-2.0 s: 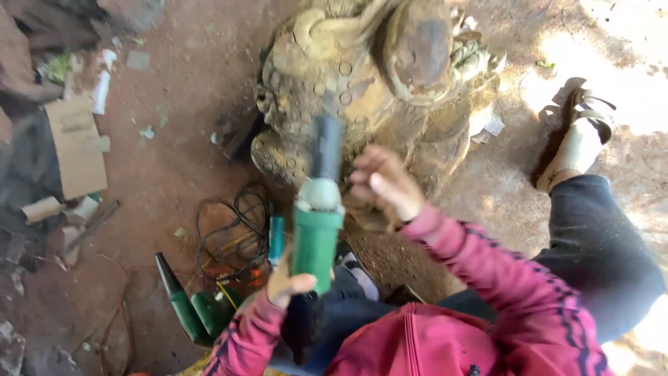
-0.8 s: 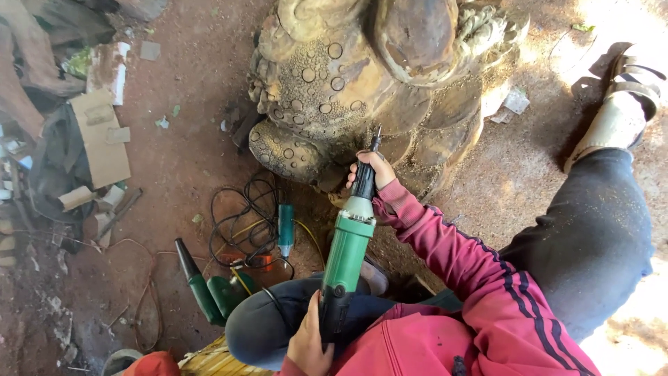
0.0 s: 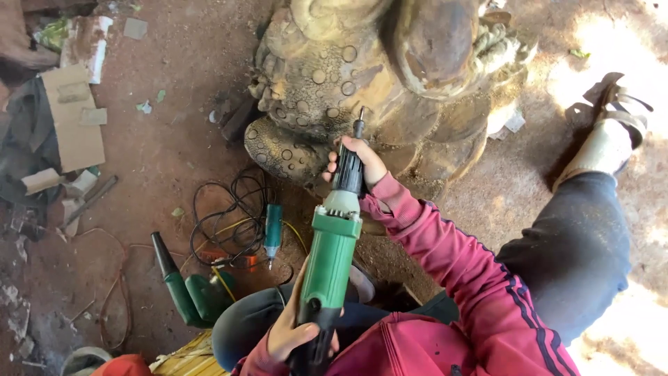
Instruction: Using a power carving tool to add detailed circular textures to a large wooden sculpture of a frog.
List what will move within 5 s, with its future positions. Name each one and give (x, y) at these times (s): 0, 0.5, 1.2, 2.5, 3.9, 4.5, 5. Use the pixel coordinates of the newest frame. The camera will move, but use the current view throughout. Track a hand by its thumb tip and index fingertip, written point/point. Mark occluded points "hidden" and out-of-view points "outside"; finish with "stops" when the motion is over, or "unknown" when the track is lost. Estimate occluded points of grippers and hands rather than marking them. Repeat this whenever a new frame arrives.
large green die grinder: (334, 236) (335, 270) (320, 274) (318, 280) (318, 278) (317, 280) (309, 281)
left hand: (316, 323)/(306, 258) (324, 340)/(321, 282) (323, 318)/(326, 291) (329, 327)/(309, 290) (326, 321)/(310, 285) (327, 323)/(308, 287) (314, 319)/(284, 289)
right hand: (343, 138)/(338, 145) (339, 185)/(334, 187) (316, 188)/(304, 187) (294, 213)/(291, 209) (295, 211)/(292, 207) (294, 212)/(293, 207) (295, 215)/(292, 213)

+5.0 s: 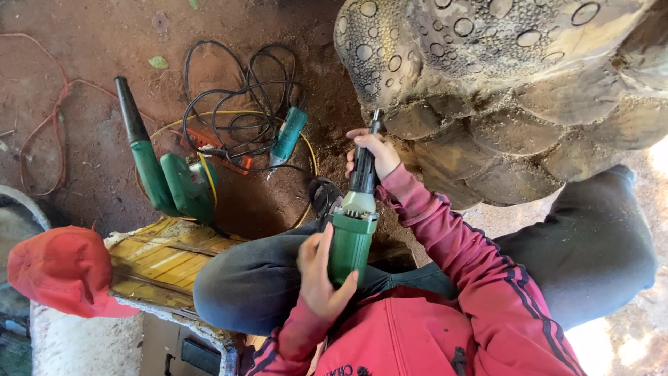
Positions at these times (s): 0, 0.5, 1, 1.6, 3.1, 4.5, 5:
left hand: (354, 273)/(326, 228) outside (422, 350)/(418, 317) (358, 278)/(339, 237) (364, 265)/(342, 231) stops

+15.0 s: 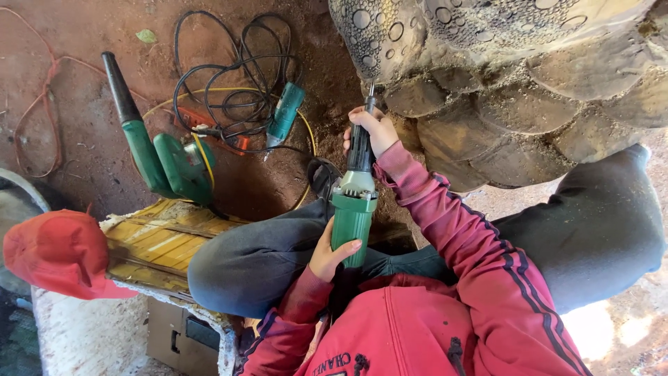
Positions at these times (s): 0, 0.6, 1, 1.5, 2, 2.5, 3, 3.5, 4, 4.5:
large green die grinder: (354, 206) (355, 205) (353, 204) (452, 205) (469, 232) (469, 199) (503, 204) (540, 184) (524, 166) (519, 156)
left hand: (367, 242)/(344, 210) (368, 242)/(345, 210) (365, 242)/(346, 208) (425, 334)/(476, 280) (546, 339)/(558, 353) (529, 268)/(569, 334) (598, 298)/(664, 372) (653, 239)/outside (628, 217)/(634, 222) (613, 192)/(625, 201)
right hand: (349, 116)/(349, 114) (350, 116)/(350, 113) (350, 115)/(351, 114) (431, 57)/(404, 67) (409, 126)/(402, 133) (413, 108)/(404, 109) (430, 104)/(416, 113) (451, 101)/(420, 110) (436, 97)/(416, 105) (434, 96)/(410, 103)

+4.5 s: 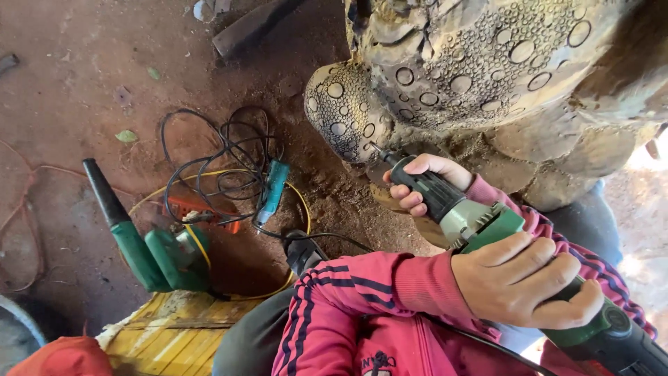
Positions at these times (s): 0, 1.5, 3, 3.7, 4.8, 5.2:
large green die grinder: (495, 232) (487, 227) stops
left hand: (579, 276)/(591, 285) (565, 270)/(583, 277) (576, 281)/(586, 278) (564, 262)/(585, 272) stops
right hand: (408, 173)/(389, 181) (405, 169)/(386, 178) (399, 168)/(384, 176) (400, 165)/(388, 176) (396, 165)/(397, 182) (401, 167)/(394, 177)

